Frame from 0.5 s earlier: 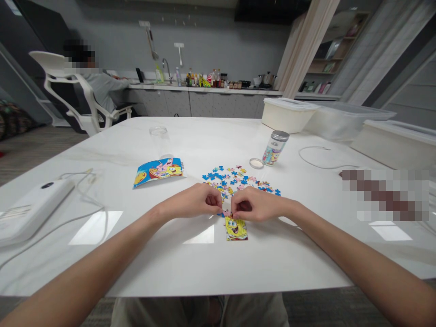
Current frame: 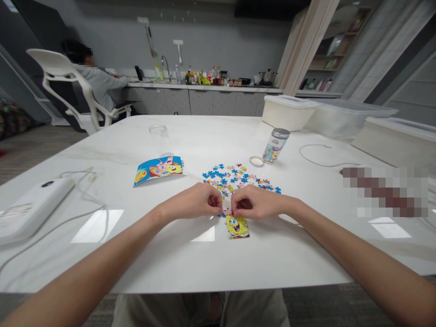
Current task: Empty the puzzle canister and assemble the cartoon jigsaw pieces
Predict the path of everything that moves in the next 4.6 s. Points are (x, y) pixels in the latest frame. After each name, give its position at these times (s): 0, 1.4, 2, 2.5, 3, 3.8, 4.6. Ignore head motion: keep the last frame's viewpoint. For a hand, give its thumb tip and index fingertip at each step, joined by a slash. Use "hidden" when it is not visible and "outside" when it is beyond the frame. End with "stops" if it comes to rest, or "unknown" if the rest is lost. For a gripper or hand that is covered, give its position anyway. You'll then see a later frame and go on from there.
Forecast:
left hand: (222, 213)/(218, 216) (207, 189)/(196, 199) (205, 188)/(200, 191) (203, 187)/(199, 187) (203, 187)/(198, 190) (200, 198)/(194, 192) (200, 193)/(197, 189)
right hand: (236, 215)/(239, 219) (250, 189)/(247, 191) (261, 155)/(260, 158) (261, 157)/(259, 161) (251, 172)/(244, 170) (248, 178)/(242, 177) (249, 177)/(242, 174)

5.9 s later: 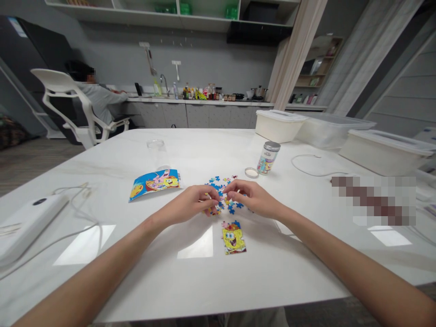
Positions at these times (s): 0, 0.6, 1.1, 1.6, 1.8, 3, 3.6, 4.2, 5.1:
blue puzzle piece: (219, 199) (221, 203) (224, 206) (230, 219) stops
left hand: (219, 202)/(218, 205) (222, 202)/(219, 195) (220, 219)/(219, 221) (223, 238)/(230, 237) (223, 239)/(229, 238) (219, 239)/(228, 235) (220, 237)/(222, 238) (220, 235)/(227, 227) (224, 246)/(224, 229)
right hand: (228, 193)/(225, 195) (221, 211)/(225, 203) (228, 207)/(223, 205) (228, 217)/(227, 217) (228, 217)/(226, 218) (230, 216)/(227, 219) (230, 210)/(227, 215) (230, 202)/(228, 207) (236, 199)/(232, 202)

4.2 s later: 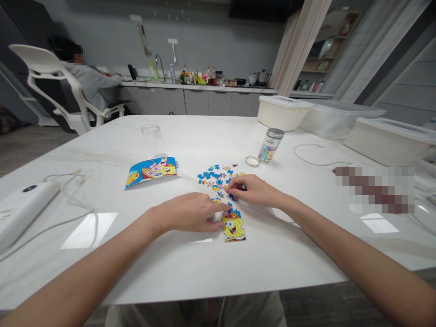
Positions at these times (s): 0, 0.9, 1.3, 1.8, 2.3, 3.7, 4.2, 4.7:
left hand: (219, 223)/(226, 215) (223, 233)/(223, 217) (222, 234)/(225, 218) (221, 234)/(223, 221) (220, 235)/(225, 222) (218, 224)/(221, 212) (217, 213)/(220, 210) (189, 176)/(188, 181)
right hand: (229, 191)/(227, 195) (236, 188)/(231, 191) (238, 182)/(235, 185) (242, 181)/(242, 183) (264, 170)/(264, 174) (273, 191)/(270, 186) (247, 191)/(243, 189) (244, 188)/(243, 187)

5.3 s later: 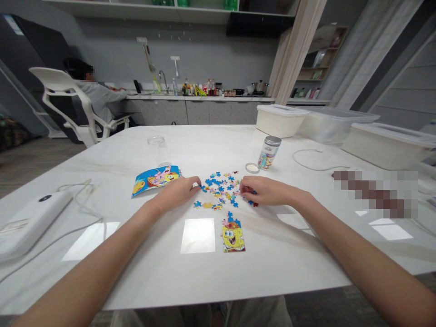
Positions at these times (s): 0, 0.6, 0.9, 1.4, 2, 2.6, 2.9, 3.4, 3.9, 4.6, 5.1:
blue puzzle piece: (202, 187) (217, 188) (224, 190) (229, 193) (232, 200) (231, 200) (232, 199) (233, 206) (233, 205) stops
left hand: (199, 187)/(200, 187) (215, 190)/(212, 192) (215, 198)/(213, 197) (215, 204)/(216, 201) (215, 206)/(215, 202) (214, 207)/(215, 203) (214, 206)/(215, 203) (215, 208)/(215, 204) (216, 208)/(215, 205) (219, 216)/(220, 217) (223, 233)/(234, 230)
right hand: (244, 195)/(244, 196) (227, 191)/(222, 195) (227, 196)/(224, 193) (229, 193)/(231, 191) (232, 205)/(228, 193) (231, 205)/(228, 193) (231, 204)/(228, 197) (233, 207)/(228, 205) (237, 209)/(234, 205) (237, 209)/(230, 203) (236, 208)/(227, 204)

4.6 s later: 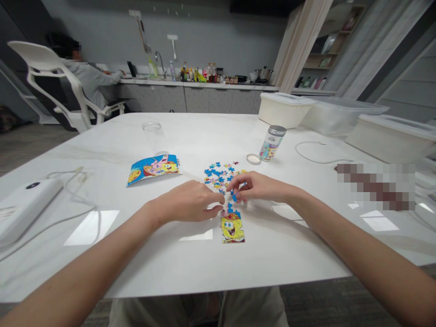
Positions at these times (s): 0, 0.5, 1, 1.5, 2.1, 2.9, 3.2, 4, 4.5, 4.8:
blue puzzle piece: (234, 195) (234, 194) (234, 197) (223, 189) (194, 179) hidden hidden hidden hidden hidden
blue puzzle piece: hidden hidden hidden hidden (208, 172) (205, 176) (209, 178) (225, 180) (226, 179) (227, 185)
left hand: (218, 207)/(219, 208) (222, 225)/(233, 222) (221, 222)/(228, 220) (222, 189)/(219, 193) (195, 175)/(194, 176) (211, 178)/(211, 177) (211, 180)/(210, 178) (223, 178)/(220, 180) (226, 180)/(219, 177) (228, 186)/(223, 186)
right hand: (237, 200)/(230, 194) (236, 200)/(226, 196) (235, 202)/(234, 198) (223, 195)/(225, 189) (238, 176)/(236, 176) (229, 186)/(221, 187) (229, 186)/(220, 186) (227, 178)/(223, 179) (228, 186)/(221, 178) (227, 188)/(229, 185)

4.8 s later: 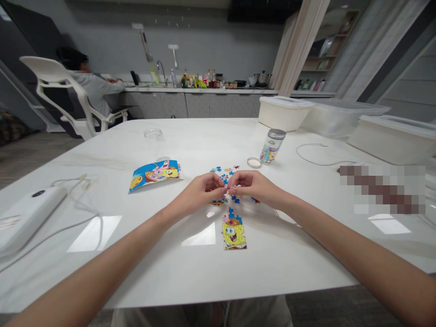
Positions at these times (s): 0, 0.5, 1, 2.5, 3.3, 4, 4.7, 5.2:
blue puzzle piece: (228, 190) (234, 204) (236, 198) stops
blue puzzle piece: hidden (205, 181) (205, 181) (205, 181) (205, 181) (205, 180) (204, 180) (197, 176)
left hand: (228, 191)/(224, 191) (224, 208)/(221, 211) (215, 199)/(209, 205) (190, 185)/(189, 188) (186, 187)/(195, 188) (206, 184)/(205, 178) (206, 183)/(204, 180) (198, 175)/(196, 174)
right hand: (228, 193)/(230, 189) (239, 208)/(236, 208) (239, 197)/(235, 192) (234, 196)/(228, 195) (235, 197)/(232, 197) stops

